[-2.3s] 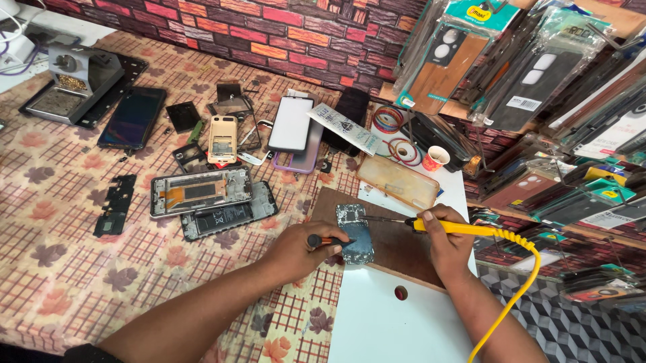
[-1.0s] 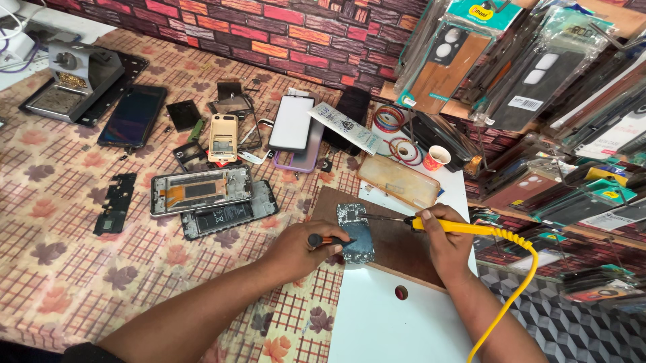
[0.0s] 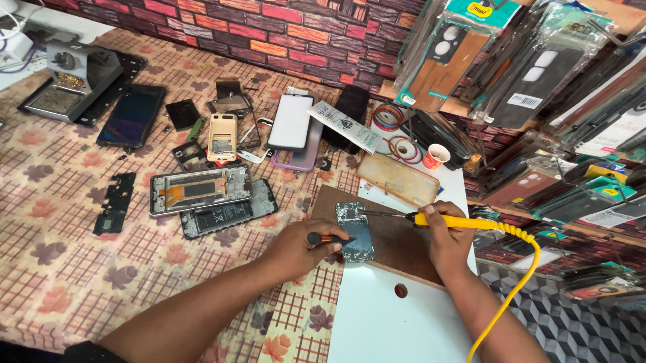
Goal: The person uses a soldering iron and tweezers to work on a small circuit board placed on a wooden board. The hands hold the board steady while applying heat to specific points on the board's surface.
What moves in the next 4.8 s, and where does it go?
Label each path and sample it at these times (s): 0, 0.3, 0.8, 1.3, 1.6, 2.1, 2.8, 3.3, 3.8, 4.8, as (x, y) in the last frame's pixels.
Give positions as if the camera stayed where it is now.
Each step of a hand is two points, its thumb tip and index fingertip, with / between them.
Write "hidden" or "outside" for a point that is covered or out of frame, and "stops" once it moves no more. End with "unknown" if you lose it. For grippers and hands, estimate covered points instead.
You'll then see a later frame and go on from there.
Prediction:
yellow soldering iron: (437, 220) (436, 221) (433, 227) (437, 219) (437, 220) (436, 220) (430, 233) (437, 220) stops
right hand: (430, 210)/(426, 214) (429, 210)/(424, 213) (424, 217)/(421, 220) (430, 209)/(426, 213) (429, 209)/(424, 213) (428, 210)/(423, 213) (418, 223)/(416, 228) (430, 210)/(425, 213) stops

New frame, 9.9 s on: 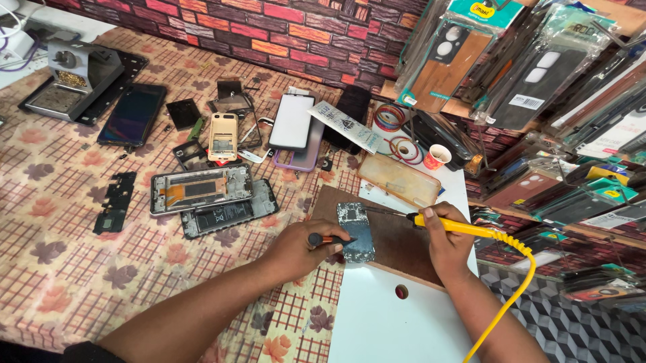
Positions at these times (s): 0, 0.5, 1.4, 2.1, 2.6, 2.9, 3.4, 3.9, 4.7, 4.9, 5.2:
yellow soldering iron: (437, 223) (436, 224) (440, 221) (436, 224) (431, 237) (445, 218) (440, 219) (439, 218) (432, 236) (447, 217) (443, 218)
right hand: (427, 212)/(425, 217) (426, 215)/(423, 218) (433, 212)/(429, 215) (428, 213)/(424, 217) (418, 226)/(422, 233) (442, 208)/(438, 210) (434, 209)/(430, 212) (432, 209)/(427, 212) (420, 225)/(420, 232) (444, 208)/(440, 209) (439, 208)/(435, 211)

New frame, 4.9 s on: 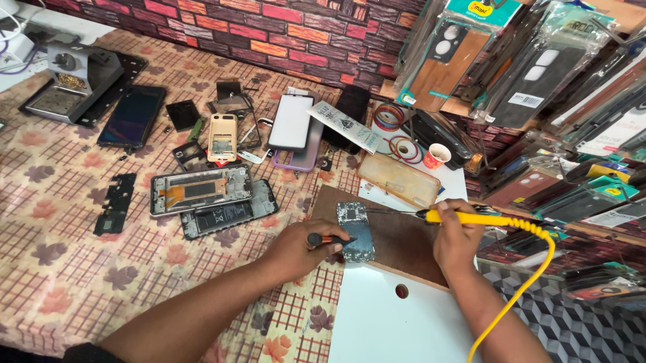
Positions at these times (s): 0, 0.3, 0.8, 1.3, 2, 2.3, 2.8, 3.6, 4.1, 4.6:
yellow soldering iron: (447, 217) (443, 218) (440, 218) (437, 228) (448, 218) (447, 219) (443, 222) (444, 225) (441, 229) (446, 227)
small black and orange screwdriver: (329, 239) (328, 239) (328, 239) (328, 239) (329, 237) (330, 238) (329, 235) (311, 213) (315, 211) (321, 220)
left hand: (339, 250)/(346, 239) (339, 250)/(346, 238) (339, 250)/(346, 239) (339, 250)/(346, 239) (339, 249)/(346, 238) (340, 248)/(346, 235) (339, 245)/(344, 235) (323, 221)/(320, 216) (324, 221)/(323, 211) (336, 233)/(337, 223)
right hand: (445, 207)/(441, 209) (439, 208)/(435, 211) (434, 208)/(431, 212) (427, 216)/(425, 221) (442, 209)/(440, 212) (441, 208)/(437, 211) (434, 211)/(431, 216) (436, 215)/(433, 219) (433, 218)/(431, 225) (439, 217)/(438, 222)

